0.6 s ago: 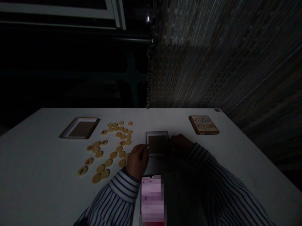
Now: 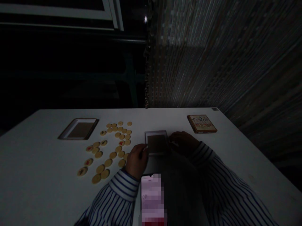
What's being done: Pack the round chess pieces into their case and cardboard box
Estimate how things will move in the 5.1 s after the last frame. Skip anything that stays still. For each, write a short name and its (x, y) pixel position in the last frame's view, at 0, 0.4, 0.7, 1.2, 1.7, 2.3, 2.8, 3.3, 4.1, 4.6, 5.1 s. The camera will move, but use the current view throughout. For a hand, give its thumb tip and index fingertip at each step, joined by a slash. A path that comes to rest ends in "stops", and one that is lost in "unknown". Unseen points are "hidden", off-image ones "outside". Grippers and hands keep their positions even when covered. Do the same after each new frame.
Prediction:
left hand: (146, 150)/(148, 145) (146, 152)/(148, 147) (146, 154)/(148, 149) (146, 155)/(148, 149) (146, 155)/(147, 149) (146, 156)/(147, 150) (146, 155)/(148, 150) (147, 155)/(148, 150) (146, 155)/(148, 150) (147, 156)/(148, 150) (143, 157)/(145, 151)
right hand: (170, 145)/(166, 142) (172, 153)/(169, 146) (169, 155)/(166, 153) (168, 154)/(166, 148) (167, 155)/(166, 151) (168, 156)/(166, 150) (168, 155)/(167, 151) (168, 155)/(167, 151) (168, 153)/(166, 150) (168, 154)/(166, 150) (179, 149)/(175, 142)

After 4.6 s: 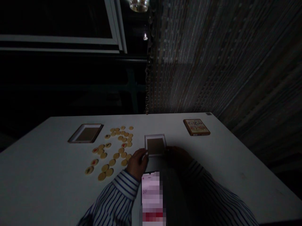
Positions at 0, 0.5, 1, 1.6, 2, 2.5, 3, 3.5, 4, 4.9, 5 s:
round wooden chess piece with dark character: (89, 170) (89, 170) (89, 170) (89, 170) (89, 170) (90, 169) (87, 169) (93, 164) (109, 158) (124, 150) (127, 149)
left hand: (147, 156)/(148, 151) (143, 156)/(145, 151) (120, 162)/(121, 156) (88, 172)/(86, 167) (91, 170)/(88, 165) (93, 170)/(90, 166) (91, 170)/(89, 165) (98, 166)/(96, 161) (114, 160)/(112, 155) (128, 153)/(125, 147) (130, 152)/(128, 146)
right hand: (166, 154)/(164, 151) (175, 148)/(171, 142) (164, 145)/(159, 141) (129, 156)/(126, 153) (116, 163)/(115, 160) (111, 166)/(109, 164) (113, 164)/(111, 161) (120, 159)/(118, 155) (133, 153)/(130, 149) (143, 145)/(140, 143) (145, 144)/(142, 141)

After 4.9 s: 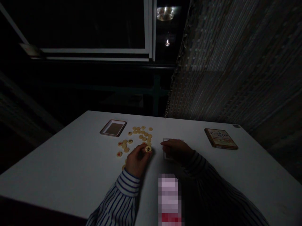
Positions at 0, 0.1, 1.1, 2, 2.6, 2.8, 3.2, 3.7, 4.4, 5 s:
round wooden chess piece with dark character: (148, 149) (151, 148) (164, 144) (170, 151) (171, 149) stops
left hand: (150, 152)/(147, 146) (153, 151)/(150, 145) (165, 146)/(164, 142) (172, 154)/(172, 149) (171, 154)/(172, 148) stops

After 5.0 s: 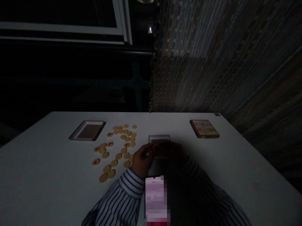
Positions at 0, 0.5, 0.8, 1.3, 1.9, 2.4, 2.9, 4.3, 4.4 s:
left hand: (155, 151)/(155, 145) (156, 151)/(156, 146) (156, 150)/(157, 146) (155, 149)/(154, 147) (153, 148)/(154, 148) (149, 148)/(150, 146) (149, 151)/(151, 147) stops
right hand: (158, 147)/(156, 147) (159, 148)/(156, 146) (160, 147)/(157, 147) (159, 149)/(154, 148) (157, 153)/(154, 148) (161, 150)/(158, 149) (167, 151)/(164, 148) (165, 152)/(167, 151) (164, 151)/(166, 152)

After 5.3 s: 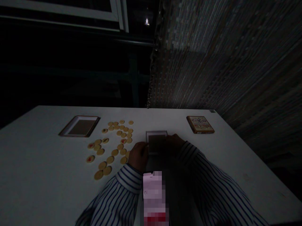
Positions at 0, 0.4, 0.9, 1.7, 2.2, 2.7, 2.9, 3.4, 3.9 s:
left hand: (146, 148)/(149, 144) (147, 148)/(149, 144) (147, 148)/(149, 144) (159, 155)/(162, 148) stops
right hand: (162, 148)/(162, 149) (162, 148)/(163, 149) (165, 147)/(166, 147) (170, 152)/(166, 149) stops

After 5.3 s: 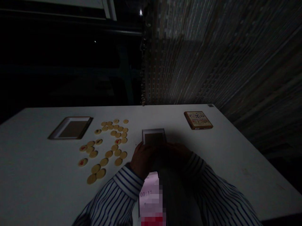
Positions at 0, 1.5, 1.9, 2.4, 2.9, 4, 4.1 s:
left hand: (155, 154)/(160, 148) (149, 151)/(151, 143) (149, 151)/(151, 144) (149, 151)/(151, 144) (149, 151)/(151, 144) (138, 152)/(139, 144) (130, 153)/(130, 144)

